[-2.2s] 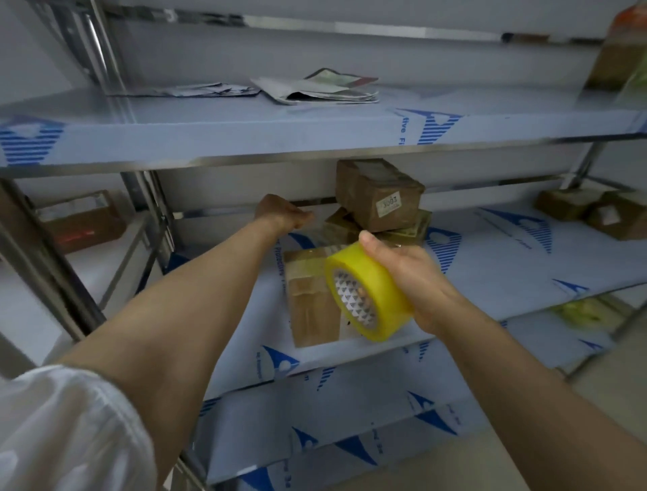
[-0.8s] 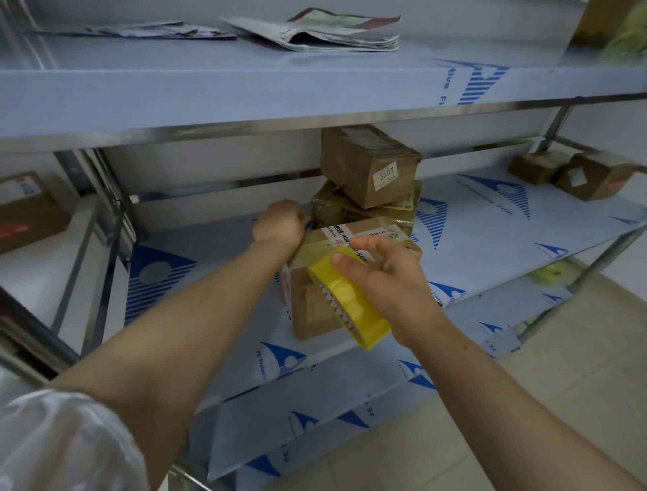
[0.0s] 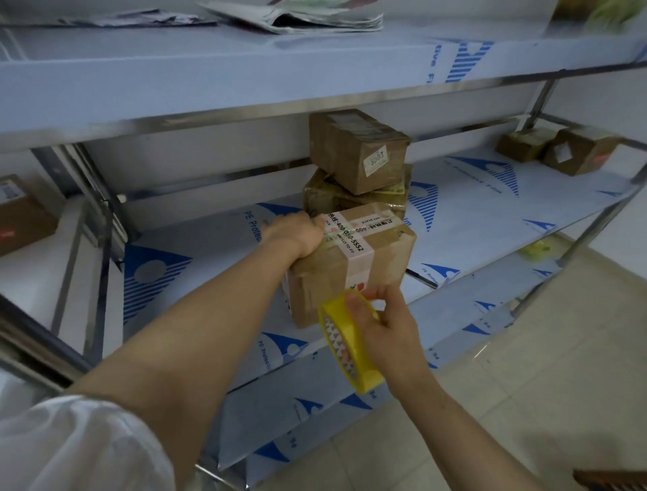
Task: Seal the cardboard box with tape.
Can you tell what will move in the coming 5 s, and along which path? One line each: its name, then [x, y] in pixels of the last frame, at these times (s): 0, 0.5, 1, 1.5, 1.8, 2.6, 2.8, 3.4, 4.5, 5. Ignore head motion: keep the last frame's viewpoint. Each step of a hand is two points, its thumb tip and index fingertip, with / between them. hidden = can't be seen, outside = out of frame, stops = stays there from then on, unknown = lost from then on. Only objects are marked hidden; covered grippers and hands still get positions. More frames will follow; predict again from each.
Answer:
yellow tape roll: [351, 341] [342, 329] [340, 328] [343, 328] [345, 329] [313, 273] [286, 249] [310, 290] [326, 348] [326, 350]
cardboard box with white printed tape: [349, 261] [358, 257] [349, 255] [352, 254] [357, 251] [309, 264] [298, 263] [325, 263] [332, 268] [324, 268]
left hand: [324, 213]/[304, 227] [362, 253]/[313, 217] [335, 222]/[297, 226] [331, 205]/[298, 220] [351, 221]/[298, 207] [290, 233]/[267, 240] [235, 230]/[239, 246] [257, 228]/[266, 240] [304, 220]/[280, 225] [339, 255]/[288, 225]
right hand: [353, 292]/[359, 295] [335, 279]/[345, 286] [336, 284]/[342, 287] [337, 281]/[342, 284] [338, 279]/[340, 283] [301, 244]/[302, 230] [269, 208]/[275, 232] [291, 243]/[298, 269] [309, 317]/[308, 337] [310, 319]/[305, 335]

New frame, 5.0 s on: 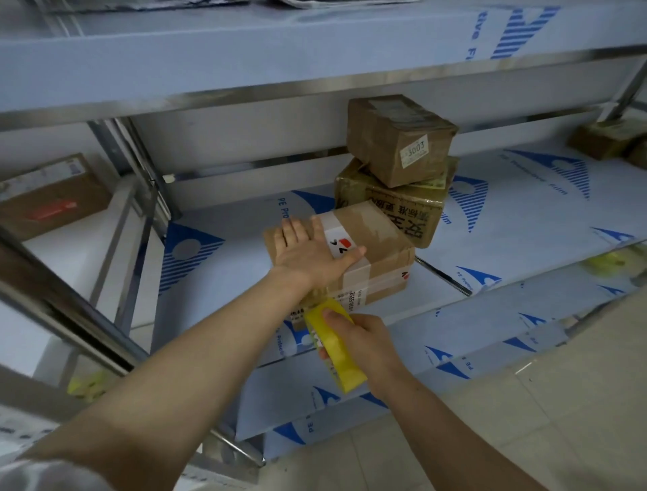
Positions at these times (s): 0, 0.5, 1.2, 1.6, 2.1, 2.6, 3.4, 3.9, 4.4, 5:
yellow tape roll: [336, 345] [335, 343] [360, 338] [316, 221] [289, 199] [323, 255] [329, 318] [330, 316] [336, 320] [337, 318]
cardboard box with white printed tape: [342, 261] [345, 260] [359, 277] [336, 267] [340, 266] [339, 264] [348, 260] [350, 258] [352, 258] [343, 254]
left hand: [362, 249]/[314, 214] [339, 230]/[308, 222] [296, 237]/[302, 251] [269, 209]/[299, 224] [267, 226]/[283, 230] [264, 226]/[276, 229] [274, 231]/[291, 230] [315, 199]/[301, 227] [355, 238]/[321, 204] [295, 197]/[294, 203]
right hand: [323, 311]/[316, 327] [322, 309]/[317, 330] [340, 307]/[340, 318] [299, 178]/[306, 199] [284, 178]/[291, 196] [314, 197]/[319, 224] [325, 289]/[326, 309] [327, 295]/[332, 317] [336, 298]/[330, 309] [339, 292]/[337, 285]

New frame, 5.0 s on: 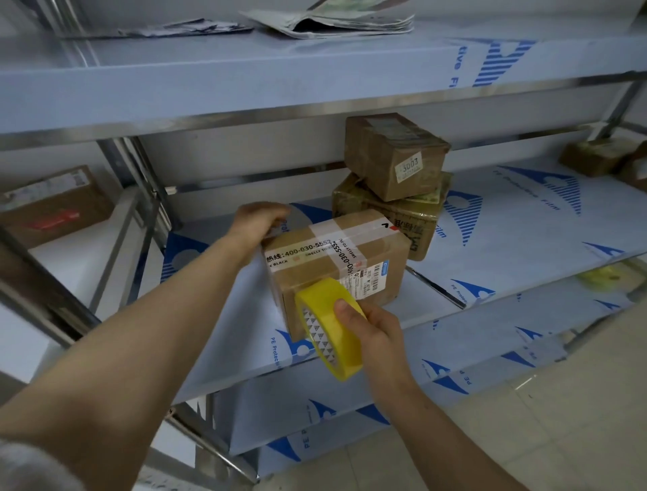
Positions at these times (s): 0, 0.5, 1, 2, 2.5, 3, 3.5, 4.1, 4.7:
yellow tape roll: [331, 329] [306, 255] [279, 231] [355, 371] [346, 363] [345, 359] [344, 359] [346, 345] [283, 221]
cardboard box with white printed tape: [339, 266] [341, 292] [339, 289] [351, 280] [353, 279] [351, 279] [349, 276] [338, 276] [334, 274]
left hand: [292, 210]/[291, 216] [271, 261]/[287, 276] [266, 255]/[282, 258] [275, 253]/[290, 249] [335, 237]/[301, 237] [333, 233]/[306, 230] [334, 246]/[292, 235] [273, 249]/[281, 258] [261, 244]/[279, 243]
right hand: [333, 303]/[330, 296] [290, 222]/[298, 229] [273, 209]/[277, 240] [350, 330]/[348, 351] [340, 330]/[339, 349] [343, 329]/[336, 341] [344, 328]/[337, 342] [338, 307]/[340, 316] [266, 188]/[279, 211]

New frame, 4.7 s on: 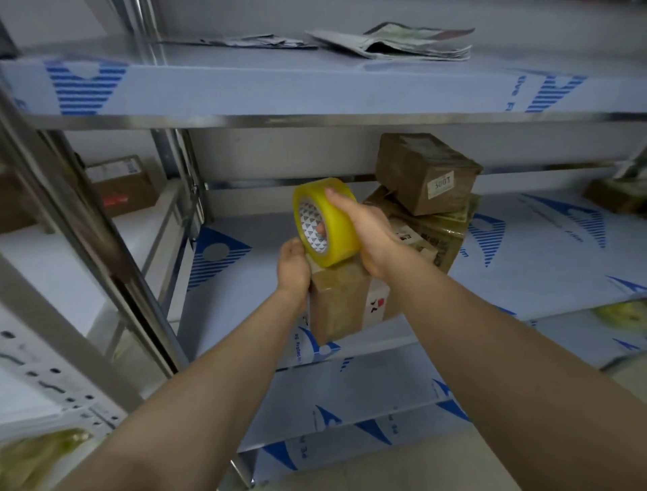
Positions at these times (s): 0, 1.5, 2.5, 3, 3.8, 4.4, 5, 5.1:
yellow tape roll: [327, 222] [362, 340] [350, 329] [336, 320] [327, 319] [327, 316] stops
cardboard box with white printed tape: [364, 278] [370, 272] [362, 263] [358, 263] [361, 254] stops
slim dark pen-like cutter: [464, 305] [464, 305] [464, 305] [464, 305] [464, 305] [475, 281] [345, 241] [338, 246]
left hand: [297, 243]/[313, 244] [358, 231]/[329, 238] [354, 273]/[332, 227] [346, 277]/[335, 245] [336, 281]/[344, 289] [341, 277]/[332, 283] [342, 266]/[343, 273] [342, 260]/[327, 274]
right hand: [317, 189]/[323, 212] [362, 308]/[362, 339] [349, 291]/[348, 308] [337, 283]/[337, 299] [346, 280]/[340, 296] [477, 298]/[474, 295] [331, 260]/[328, 242] [329, 256]/[327, 241]

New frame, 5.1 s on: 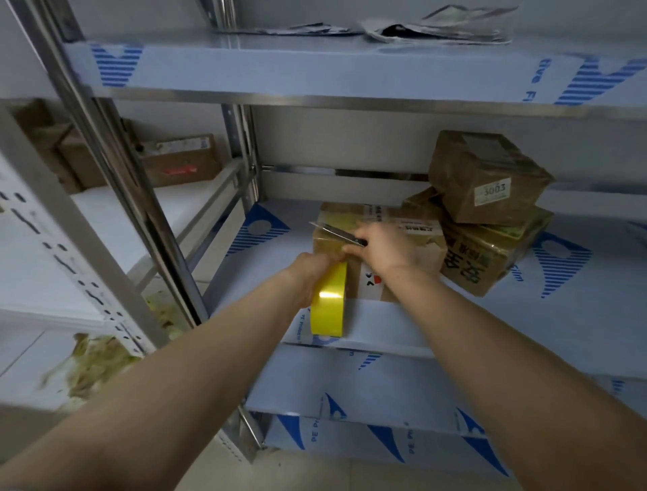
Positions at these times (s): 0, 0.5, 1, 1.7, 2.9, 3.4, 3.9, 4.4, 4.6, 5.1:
yellow tape roll: [329, 299] [329, 313] [329, 306] [327, 304] [317, 317] [316, 325] [313, 324] [308, 324] [310, 323] [371, 292]
slim dark pen-like cutter: [342, 235] [344, 232] [360, 241] [384, 283] [400, 312] stops
left hand: [351, 251]/[338, 264] [337, 265]/[332, 274] [330, 260]/[332, 271] [329, 255]/[329, 266] [328, 267]/[326, 275] [336, 274]/[330, 280] [331, 273]/[324, 281] [325, 274]/[320, 280] [331, 276]/[328, 279] [380, 252]/[384, 262]
right hand: [343, 246]/[348, 232] [339, 244]/[347, 224] [371, 236]/[368, 238] [394, 283]/[390, 282] [334, 242]/[329, 215] [322, 240]/[329, 212] [329, 253]/[331, 211] [325, 244]/[329, 210] [352, 235]/[334, 204] [345, 324]/[352, 317]

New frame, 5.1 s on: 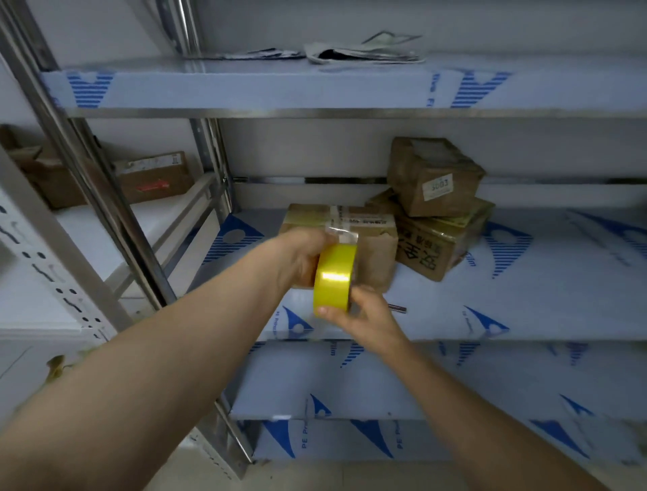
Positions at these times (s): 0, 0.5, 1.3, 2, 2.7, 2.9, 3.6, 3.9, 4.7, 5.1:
yellow tape roll: [335, 278] [375, 293] [339, 254] [359, 245] [398, 262] [399, 260] [389, 272] stops
left hand: [340, 242]/[345, 251] [373, 247]/[371, 250] [342, 210]/[343, 214] [358, 205]/[358, 208] [382, 172]/[379, 175] [384, 185]/[379, 183] [377, 205]/[366, 206] [380, 206]/[365, 208] [416, 197]/[393, 206] [422, 227]/[403, 209]
right hand: [313, 307]/[320, 303] [365, 285]/[364, 282] [387, 236]/[388, 231] [400, 222]/[382, 239] [395, 235]/[392, 261] [398, 229]/[402, 265] [390, 250]/[392, 277] [391, 253]/[397, 277] [391, 247]/[393, 277] [396, 249]/[393, 277]

